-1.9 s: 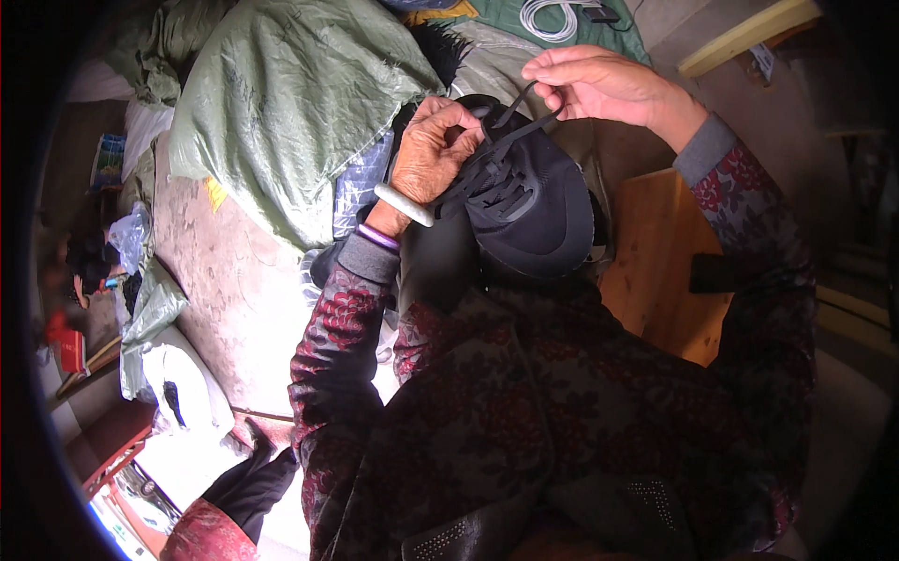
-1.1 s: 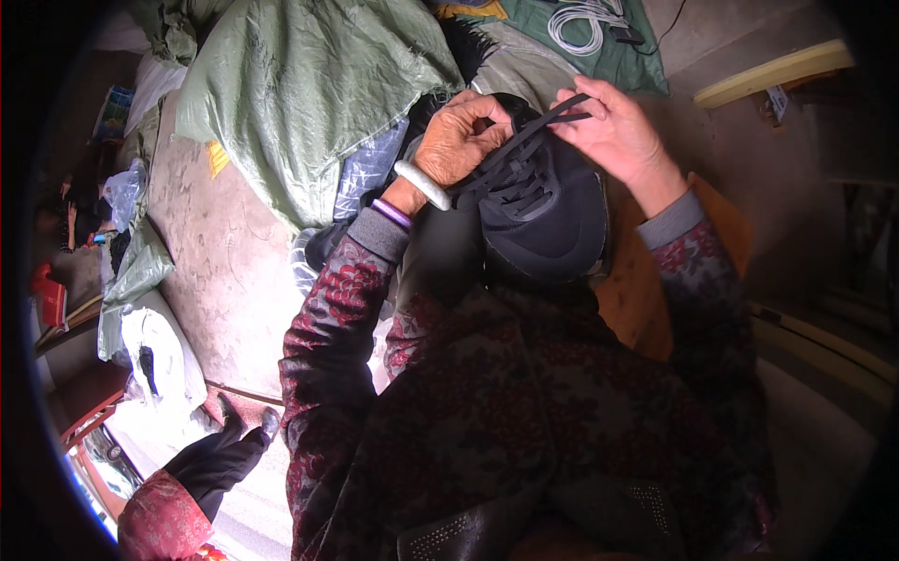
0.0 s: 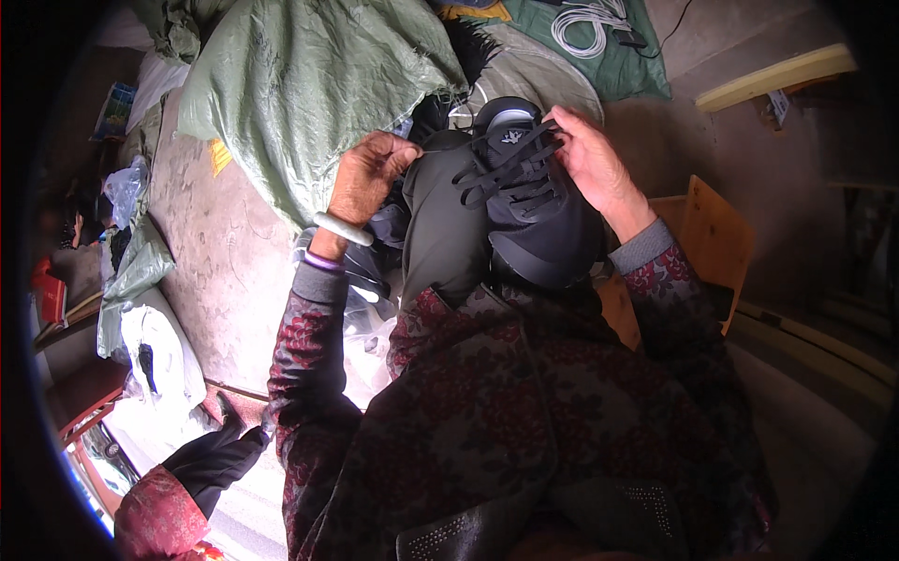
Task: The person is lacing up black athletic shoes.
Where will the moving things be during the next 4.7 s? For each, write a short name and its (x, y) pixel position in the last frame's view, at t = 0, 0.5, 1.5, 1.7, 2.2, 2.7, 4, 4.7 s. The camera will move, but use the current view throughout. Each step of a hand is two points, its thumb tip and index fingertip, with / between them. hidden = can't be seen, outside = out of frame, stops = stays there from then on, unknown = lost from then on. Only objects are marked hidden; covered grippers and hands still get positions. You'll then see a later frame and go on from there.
black shoe upper: (531, 196) (528, 192) (594, 140) (595, 172) (591, 228) (584, 232) hidden hidden
black shoelace: (514, 165) (515, 167) (565, 176) hidden hidden hidden hidden hidden
black shoe upper: hidden hidden hidden hidden hidden hidden (389, 220) (390, 202)
left hand: (413, 157)/(413, 149) (490, 116)/(487, 103) (556, 106)/(581, 65) (549, 180)/(567, 144) (421, 196)/(433, 187) (407, 211)/(421, 201) (369, 278)/(360, 276) (390, 213)/(390, 202)
right hand: (558, 110)/(546, 115) (572, 138)/(565, 133) (596, 65)/(558, 66) (598, 181)/(578, 156) (589, 234)/(588, 233) (571, 274)/(576, 254) (511, 156)/(504, 146) (503, 152)/(499, 147)

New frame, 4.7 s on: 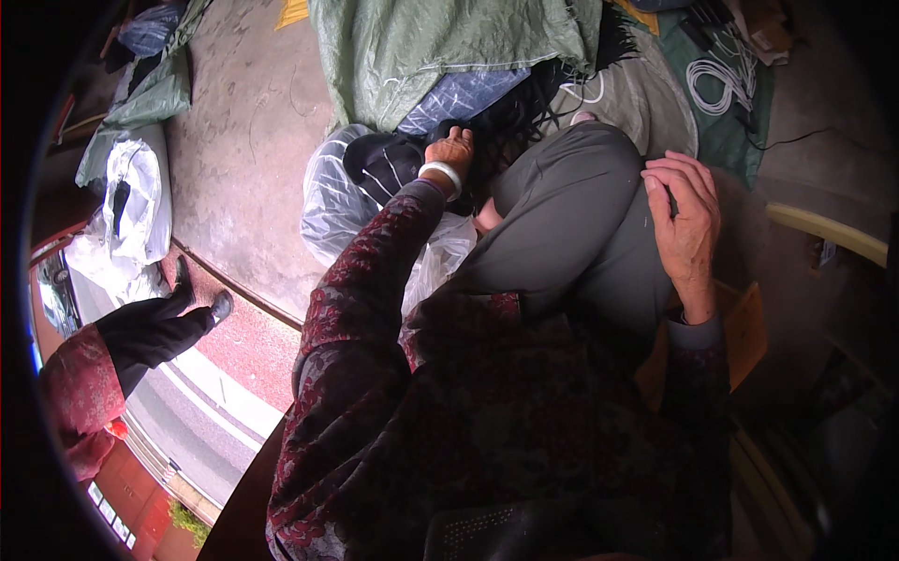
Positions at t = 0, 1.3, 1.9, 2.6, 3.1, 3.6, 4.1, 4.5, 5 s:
black shoe upper: (461, 140) (621, 172) (629, 225) (635, 220) (648, 212) (653, 228) (657, 224) stops
black shoelace: hidden hidden hidden hidden hidden hidden hidden (509, 134) (511, 172)
left hand: (456, 152)/(460, 140) (550, 136)/(556, 115) (626, 170)/(648, 154) (621, 180)/(640, 158) (627, 178)/(647, 157) (502, 156)/(500, 151) (484, 137)/(478, 121) (487, 133)/(486, 131) (501, 180)/(501, 190)
right hand: (651, 180)/(650, 172) (742, 180)/(695, 153) (668, 243)/(682, 219) (606, 269)/(647, 229) (604, 283)/(601, 264) (611, 313)/(608, 294) (641, 312)/(637, 298) (635, 305)/(632, 292) (620, 302)/(619, 291)

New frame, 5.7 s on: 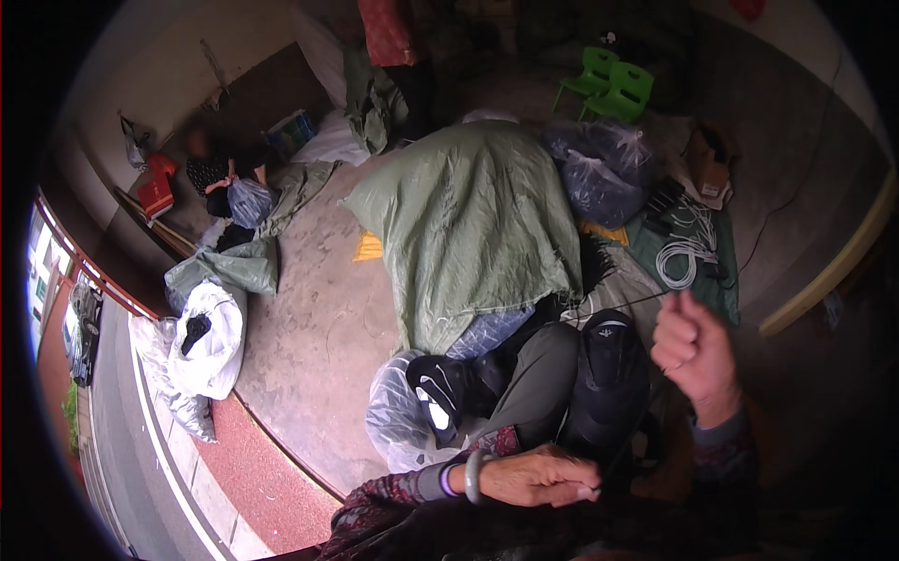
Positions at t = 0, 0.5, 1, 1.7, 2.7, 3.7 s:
black shoelace: (639, 393) (643, 353) (611, 387) (620, 413) (621, 370) (618, 381)
left hand: (586, 492)/(587, 495) (448, 436)/(454, 439) (381, 426)/(382, 429) (373, 406)/(372, 406) (601, 368)/(604, 368) (606, 381)/(603, 380)
right hand: (689, 295)/(669, 308) (793, 215)/(788, 209) (826, 257)/(820, 249) (838, 303)/(828, 296) (638, 389)/(632, 386) (630, 392)/(625, 386)

